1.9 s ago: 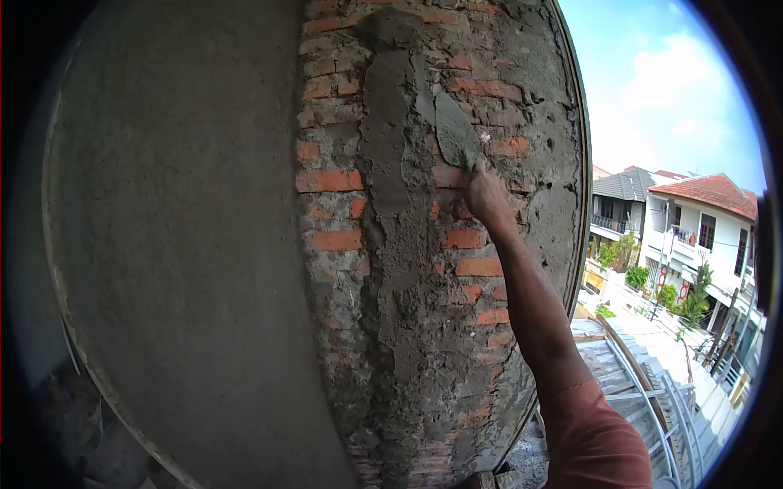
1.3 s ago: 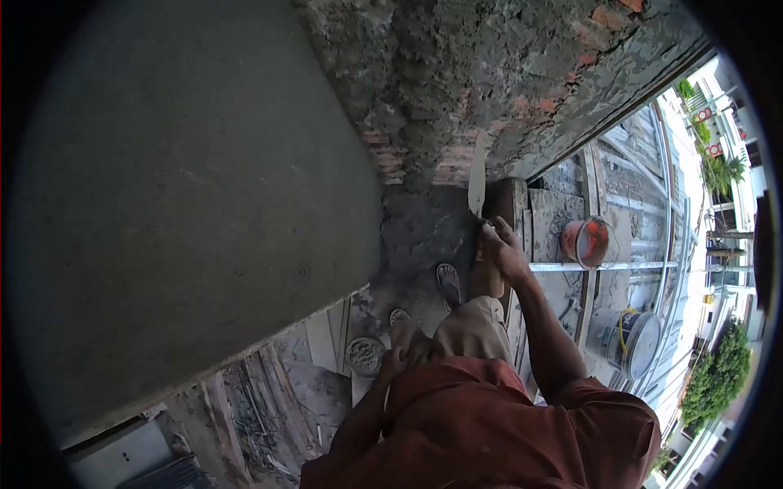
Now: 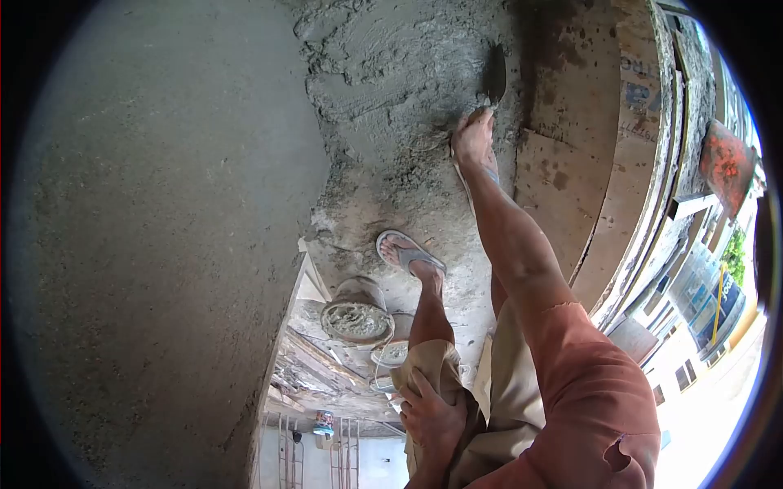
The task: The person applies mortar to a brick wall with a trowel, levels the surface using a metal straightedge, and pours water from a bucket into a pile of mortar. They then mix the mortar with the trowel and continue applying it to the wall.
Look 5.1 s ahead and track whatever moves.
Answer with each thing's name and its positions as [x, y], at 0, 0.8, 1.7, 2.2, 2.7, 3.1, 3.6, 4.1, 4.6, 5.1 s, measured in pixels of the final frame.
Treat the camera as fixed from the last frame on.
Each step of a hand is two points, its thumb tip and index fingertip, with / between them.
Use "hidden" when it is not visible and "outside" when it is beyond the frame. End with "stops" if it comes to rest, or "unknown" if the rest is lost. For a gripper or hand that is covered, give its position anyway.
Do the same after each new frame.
wooden-handled trowel: [494, 79] [379, 118] [499, 174] [423, 164] [438, 176] [431, 180] [398, 157] [482, 113] [512, 72] [518, 77]
left hand: [459, 395]/[411, 372] [464, 414]/[425, 389] [467, 408]/[436, 385] [441, 412]/[427, 385] [441, 411]/[425, 384] [435, 408]/[421, 382] [436, 410]/[423, 384] [436, 407]/[423, 382] [436, 399]/[424, 379] [440, 403]/[424, 376]
right hand: [455, 116]/[470, 108] [389, 163]/[403, 151] [465, 205]/[475, 202] [394, 207]/[401, 204] [405, 205]/[409, 207] [402, 209]/[406, 211] [391, 203]/[400, 200] [445, 144]/[448, 146] [484, 86]/[481, 92] [496, 88]/[499, 95]

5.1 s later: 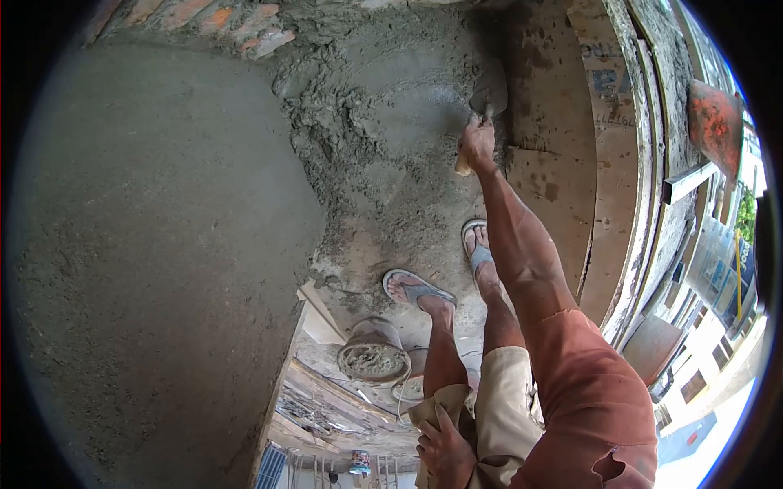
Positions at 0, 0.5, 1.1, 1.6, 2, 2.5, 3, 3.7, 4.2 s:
wooden-handled trowel: [489, 95] [385, 69] [452, 146] stops
long metal straightedge: [691, 181] [691, 181] [691, 181] [691, 181] [691, 181] [713, 167] hidden hidden hidden
left hand: [453, 433]/[434, 408] [448, 431]/[432, 408] [451, 437]/[433, 413] [550, 474]/[553, 445] [608, 360]/[600, 328] [665, 200]/[667, 157] [728, 331]/[732, 317] unknown
right hand: [469, 112]/[475, 118] [379, 104]/[389, 103] [480, 231]/[481, 238] [500, 437]/[507, 410] [572, 422]/[561, 409] [534, 436]/[530, 428] [563, 428]/[558, 418] unknown

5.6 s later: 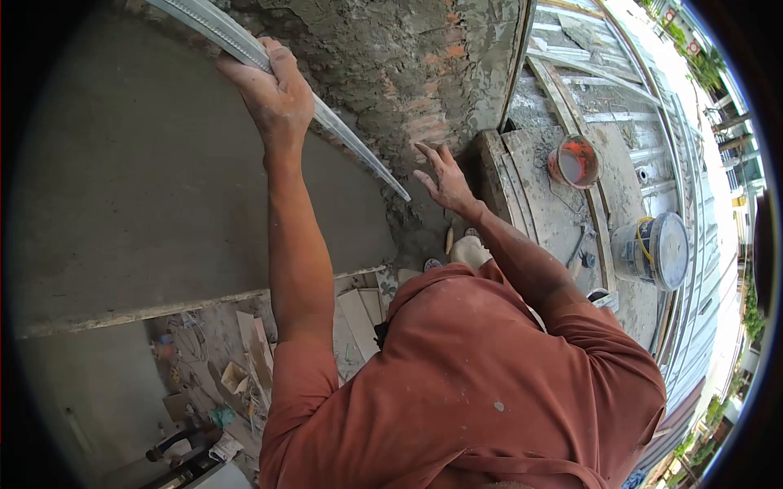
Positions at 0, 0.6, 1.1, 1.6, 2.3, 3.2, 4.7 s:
long metal straightedge: [306, 103] [293, 23] outside hidden outside outside outside
left hand: [280, 44]/[256, 40] [300, 19]/[277, 17] [291, 15]/[264, 29] outside outside outside outside
right hand: [422, 175]/[425, 148] [517, 217]/[521, 213] [501, 195]/[506, 196] [491, 187]/[496, 184] [513, 201]/[514, 204] [508, 194]/[509, 198] [511, 200]/[513, 201]

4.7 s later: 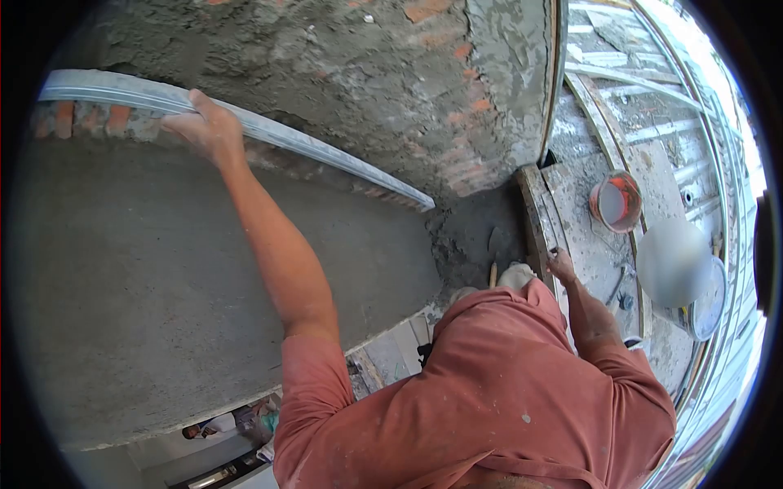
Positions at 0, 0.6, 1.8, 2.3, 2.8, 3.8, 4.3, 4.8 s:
long metal straightedge: [251, 125] [122, 174] [635, 255] [670, 255] [678, 274] [687, 238] [670, 239] [670, 239]
left hand: [196, 91]/[177, 110] [322, 226]/[309, 218] [493, 341]/[494, 314] [551, 329]/[543, 323] [648, 309]/[637, 309] [483, 375]/[471, 377] [491, 376]/[474, 373] [471, 370]/[468, 374]
right hand: [547, 255]/[550, 253] [489, 218]/[496, 208] [573, 318]/[582, 302] [661, 305]/[657, 290] [556, 354]/[560, 350] [648, 262]/[648, 268] [640, 267]/[640, 271] [520, 312]/[521, 306]

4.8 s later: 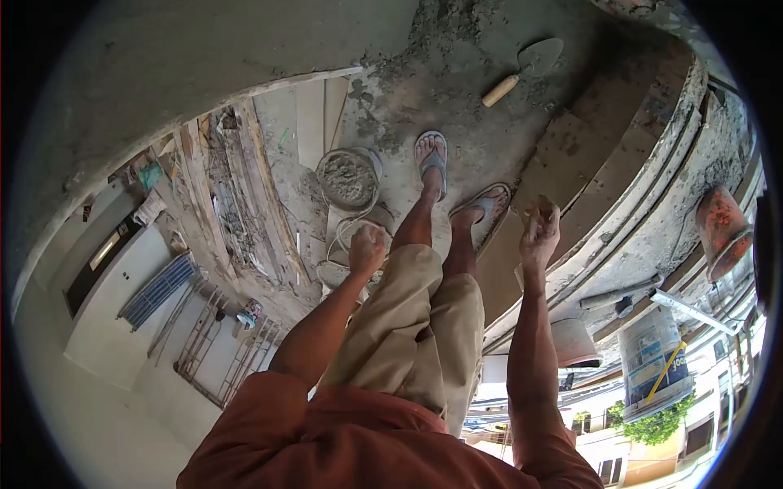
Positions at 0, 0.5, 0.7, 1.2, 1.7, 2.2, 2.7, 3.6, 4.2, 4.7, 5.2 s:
wooden-handled trowel: [532, 64] [529, 66] [537, 74] [495, 153] stops
cement-coated mortar bucket: [349, 178] [349, 178] [349, 178] [349, 178] [350, 175] [475, 157] [562, 76] [504, 23] [574, 39] [581, 40] [572, 75]
left hand: [385, 228]/[375, 229] [346, 201]/[335, 211] [334, 209]/[326, 214] [315, 204]/[327, 206] [318, 195]/[324, 210] [447, 177]/[438, 219] [542, 51]/[517, 61] outside/[454, 3] outside/[515, 15] [526, 8]/[526, 23] [560, 34]/[534, 52]
right hand: [536, 208]/[543, 198] [504, 69]/[526, 76] [509, 90]/[523, 94] [483, 181]/[493, 177] [494, 222]/[494, 220] [543, 175]/[538, 171] [546, 64]/[553, 70] [567, 35]/[562, 44] [637, 64]/[637, 61] [634, 77]/[625, 62] [595, 128]/[582, 109]

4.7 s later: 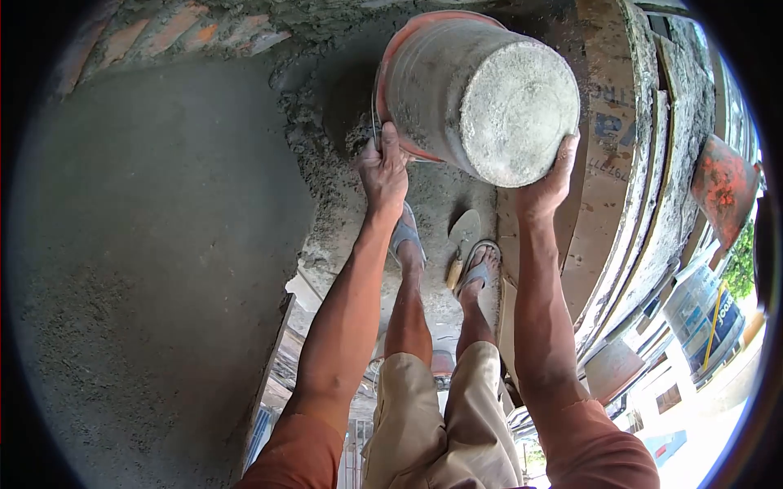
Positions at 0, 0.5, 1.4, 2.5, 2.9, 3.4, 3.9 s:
cement-coated mortar bucket: [477, 100] [493, 179] [586, 426] [470, 435] [425, 429] [423, 415] [423, 415]
left hand: [389, 128]/[403, 140] [446, 251]/[428, 284] outside [437, 458]/[447, 445] [436, 448]/[444, 436] stops
right hand: [573, 137]/[547, 106] [547, 215]/[522, 195] [571, 439]/[553, 404] [458, 446]/[460, 440] [420, 428]/[423, 426] [416, 402]/[413, 398] [469, 380]/[457, 381]

